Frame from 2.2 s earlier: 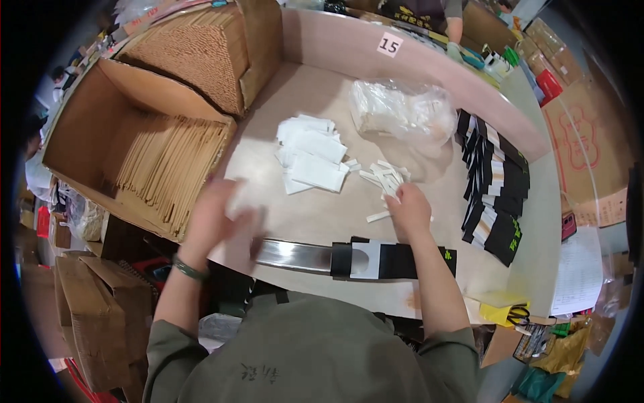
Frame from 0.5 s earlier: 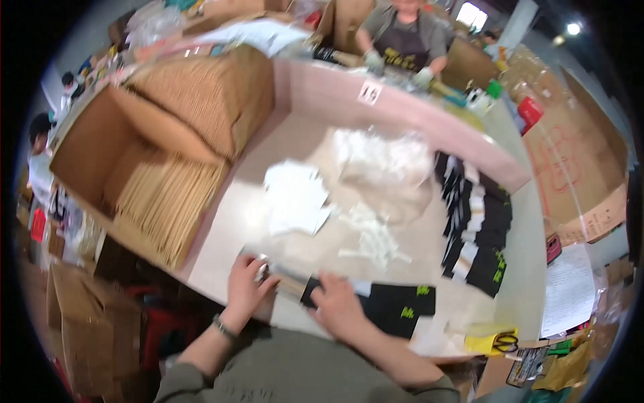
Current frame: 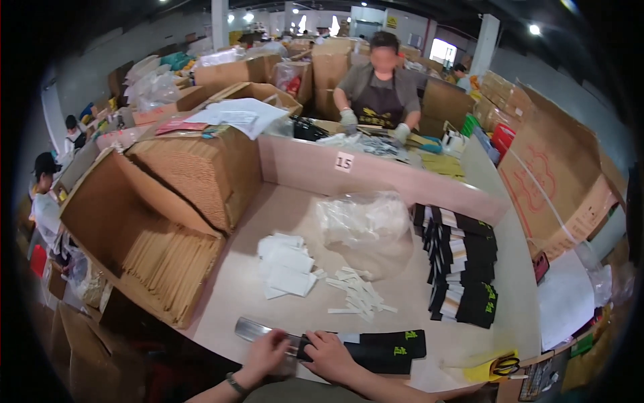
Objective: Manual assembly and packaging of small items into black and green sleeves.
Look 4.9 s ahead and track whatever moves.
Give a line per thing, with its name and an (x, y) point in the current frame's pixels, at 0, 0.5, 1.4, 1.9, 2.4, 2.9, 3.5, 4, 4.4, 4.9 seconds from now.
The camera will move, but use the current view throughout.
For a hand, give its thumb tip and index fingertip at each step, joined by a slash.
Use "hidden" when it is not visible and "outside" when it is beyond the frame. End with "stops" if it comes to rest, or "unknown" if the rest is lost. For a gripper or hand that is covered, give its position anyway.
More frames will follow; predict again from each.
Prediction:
metal scoop guide: (274, 337) (276, 342) (284, 355) (280, 351) (280, 351) (277, 349) (271, 338) (270, 336) (303, 349) (282, 354)
black and green sleeve: (360, 357) (400, 320) hidden hidden hidden hidden hidden hidden hidden hidden
black and green sleeve: hidden (373, 348) (374, 349) (360, 354) (360, 354) (359, 353) (354, 358) (432, 297) hidden hidden
black and green sleeve: hidden hidden hidden hidden hidden hidden hidden (348, 356) (362, 354) (376, 352)
folded white napkin: hidden hidden (292, 281) (292, 281) (277, 319) (272, 346) hidden hidden hidden hidden
white wrapped toothpick: hidden hidden (348, 312) (326, 313) (302, 331) (274, 349) hidden hidden hidden hidden
left hand: (293, 344)/(291, 338) (267, 347)/(262, 338) (282, 367)/(285, 338) (179, 290)/(174, 284) (183, 292)/(180, 287) (231, 338)/(233, 339) (301, 359)/(298, 341) (272, 362)/(266, 350) (294, 368)/(294, 356) (275, 367)/(273, 340)
right hand: (306, 364)/(305, 349) (344, 341)/(344, 336) (314, 351)/(323, 354) (330, 317)/(336, 313) (296, 323)/(300, 323) (296, 362)/(300, 354) (311, 364)/(312, 351) (377, 324)/(384, 314) (324, 355)/(337, 352) (322, 351)/(334, 356)

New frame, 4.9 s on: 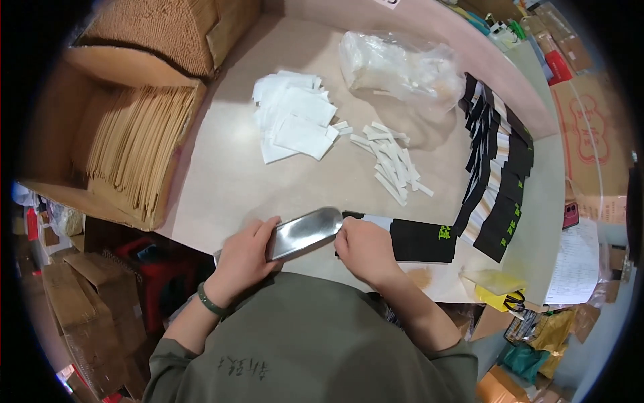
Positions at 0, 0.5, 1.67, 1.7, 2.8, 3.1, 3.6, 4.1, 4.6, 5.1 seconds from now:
metal scoop guide: (285, 239) (287, 233) (284, 223) (283, 221) (294, 218) (280, 204) (288, 221) (293, 231) (288, 228) (288, 228)
black and green sleeve: (397, 240) (387, 239) (387, 244) (385, 243) (392, 247) (499, 209) hidden hidden hidden hidden
black and green sleeve: hidden hidden hidden hidden hidden (400, 237) (398, 238) (377, 241) (384, 239) (384, 239)
folded white napkin: (305, 137) (305, 137) (260, 222) (260, 219) hidden hidden hidden hidden hidden hidden
folded white napkin: hidden hidden (304, 145) (304, 145) (304, 145) (304, 145) (304, 145) (304, 145) (305, 144) (278, 225)
white wrapped toothpick: hidden hidden hidden hidden hidden hidden hidden hidden (325, 157) (287, 225)
left hand: (275, 256)/(273, 221) (210, 193)/(201, 167) (194, 203)/(200, 200) (199, 208)/(206, 205) (302, 238)/(305, 203) (285, 240)/(271, 222) (290, 243)/(284, 215) (262, 224)/(265, 182) (151, 180)/(150, 175) (135, 175)/(133, 172)
right hand: (335, 233)/(348, 240) (392, 173)/(397, 174) (283, 235)/(285, 233) (286, 231)/(288, 229) (332, 249)/(330, 231) (418, 203)/(434, 203) (340, 235)/(354, 237) (367, 188)/(379, 187) (332, 161)/(333, 154) (302, 232)/(308, 233)

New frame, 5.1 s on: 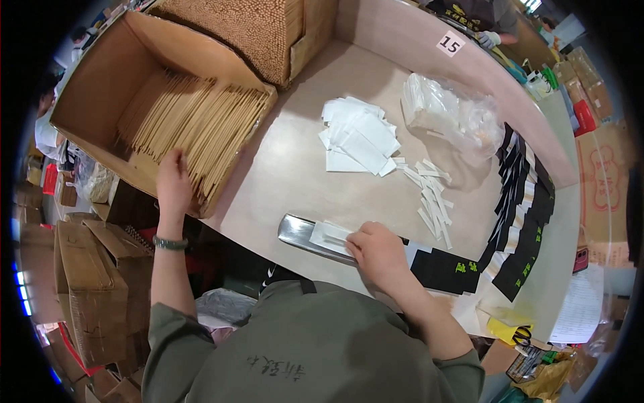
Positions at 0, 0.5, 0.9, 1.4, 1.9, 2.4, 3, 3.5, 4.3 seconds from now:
metal scoop guide: (331, 242) (330, 243) (324, 222) (337, 227) (332, 239) (337, 243) (337, 243) (337, 243) (325, 218)
black and green sleeve: (416, 265) (415, 269) (412, 271) (511, 255) hidden hidden hidden hidden hidden
black and green sleeve: hidden hidden hidden (432, 266) (430, 267) (418, 255) (425, 260) (425, 260) (417, 272)
pair of wooden chopsticks: (190, 123) (320, 239) hidden hidden hidden hidden hidden hidden hidden
folded white napkin: hidden hidden hidden hidden (368, 153) (368, 153) (372, 151) (324, 241) hidden
white wrapped toothpick: hidden hidden hidden hidden hidden hidden (368, 155) (328, 240) hidden
left hand: (189, 160)/(186, 157) (289, 231)/(291, 226) (353, 253)/(353, 230) (337, 268)/(331, 244) (327, 257)/(328, 228) (304, 225)/(312, 193) (204, 168)/(204, 162) (188, 162)/(190, 162) (357, 250)/(358, 227)
right hand: (350, 249)/(354, 250) (363, 273)/(377, 265) (361, 265)/(370, 247) (452, 252)/(462, 241) (383, 252)/(392, 259) (417, 225)/(425, 220) (376, 167)/(380, 168) (347, 249)/(350, 246) (364, 265)/(373, 246)

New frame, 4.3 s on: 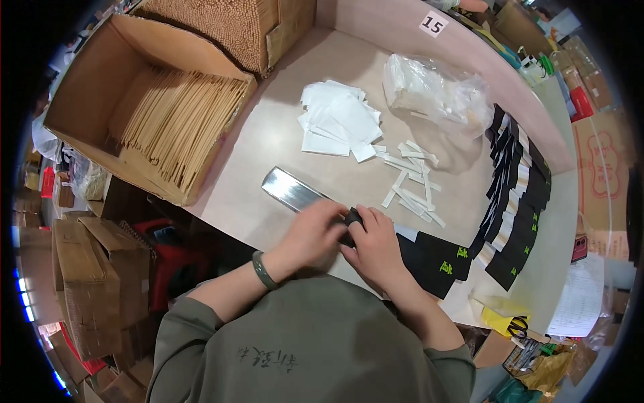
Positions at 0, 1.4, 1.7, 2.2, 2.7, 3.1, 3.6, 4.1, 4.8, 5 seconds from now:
metal scoop guide: (309, 203) (326, 230) (315, 225) (315, 225) (315, 225) (315, 225) (315, 225) (313, 220) (315, 205) (320, 230)
pair of wooden chopsticks: hidden hidden hidden hidden (258, 156) (286, 150) (283, 173) (284, 207) hidden hidden
folded white napkin: hidden hidden (354, 122) (359, 141) (304, 222) (304, 222) (304, 222) (307, 218) hidden hidden
white wrapped toothpick: hidden hidden (403, 182) (372, 152) (358, 189) hidden hidden hidden hidden hidden
left hand: (339, 233)/(339, 210) (295, 214)/(304, 180) (194, 151)/(191, 150) (196, 159)/(192, 159) (243, 186)/(243, 186) (243, 193)/(246, 190) (240, 206)/(243, 206) (237, 214)/(240, 215) (341, 245)/(342, 214) (308, 235)/(310, 207)
right hand: (347, 248)/(355, 229) (388, 199)/(399, 202) (407, 182)/(412, 183) (366, 166)/(373, 166) (361, 198)/(367, 197) (343, 208)/(344, 198) (333, 225)/(332, 218) (339, 243)/(342, 235) (346, 247)/(351, 227) (352, 256)/(354, 241)

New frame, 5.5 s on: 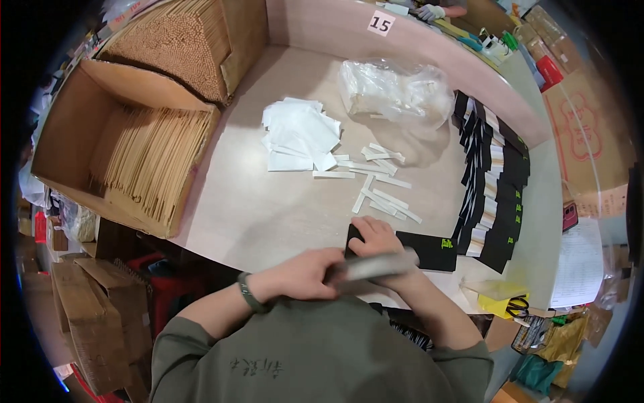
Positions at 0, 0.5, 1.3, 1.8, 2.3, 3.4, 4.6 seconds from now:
metal scoop guide: (357, 269) (295, 250) (276, 251) (276, 251) (276, 251) (294, 240) (294, 247)
black and green sleeve: (402, 249) (397, 249) (383, 253) (383, 253) (383, 253) (382, 257) hidden
folded white napkin: hidden hidden (324, 143) (276, 244) (285, 240) hidden hidden
left hand: (332, 287)/(336, 267) (295, 267)/(301, 234) (178, 193)/(175, 189) (172, 189)/(169, 181) (158, 185)/(156, 177) (292, 254)/(292, 225) (230, 201)/(224, 176)
right hand: (349, 261)/(359, 249) (332, 248)/(341, 251) (334, 152)/(339, 151) (296, 246)/(300, 245) (333, 252)/(337, 245) (328, 269)/(319, 251) (372, 209)/(378, 207)

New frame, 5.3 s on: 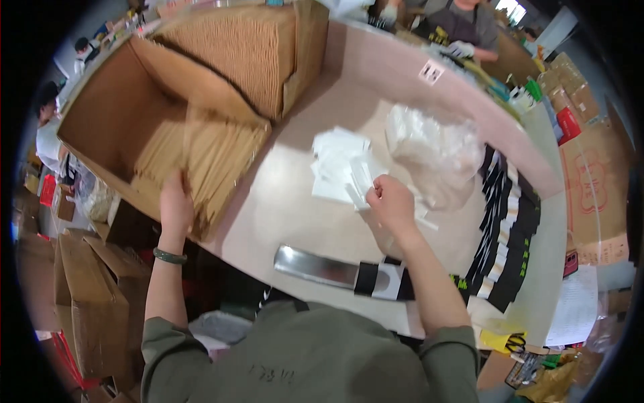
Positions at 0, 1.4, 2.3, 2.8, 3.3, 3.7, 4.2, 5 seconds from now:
metal scoop guide: (326, 271) (323, 264) (319, 270) (331, 267) (331, 267) (331, 267) (319, 256) (333, 231)
black and green sleeve: (410, 284) (414, 287) (508, 236) stops
black and green sleeve: hidden hidden (421, 283) (411, 280) (411, 280) (411, 280) (406, 285) (493, 253)
pair of wooden chopsticks: hidden hidden hidden hidden hidden (244, 179) (346, 269) hidden
folded white napkin: hidden hidden hidden hidden (363, 169) (324, 263) hidden hidden
white wrapped toothpick: hidden hidden hidden (397, 209) (356, 182) (324, 265) hidden hidden
left hand: (190, 185)/(191, 181) (317, 270)/(323, 246) (318, 287)/(322, 252) (196, 178)/(198, 180) (194, 191)/(192, 187) (237, 217)/(241, 212) (336, 269)/(337, 260) (325, 266)/(318, 244)
right hand: (370, 198)/(374, 198) (358, 292)/(356, 278) (372, 268)/(380, 275) (406, 211)/(408, 208) (367, 194)/(366, 194) (332, 279)/(335, 273) (356, 292)/(368, 280) (448, 238)/(454, 244)

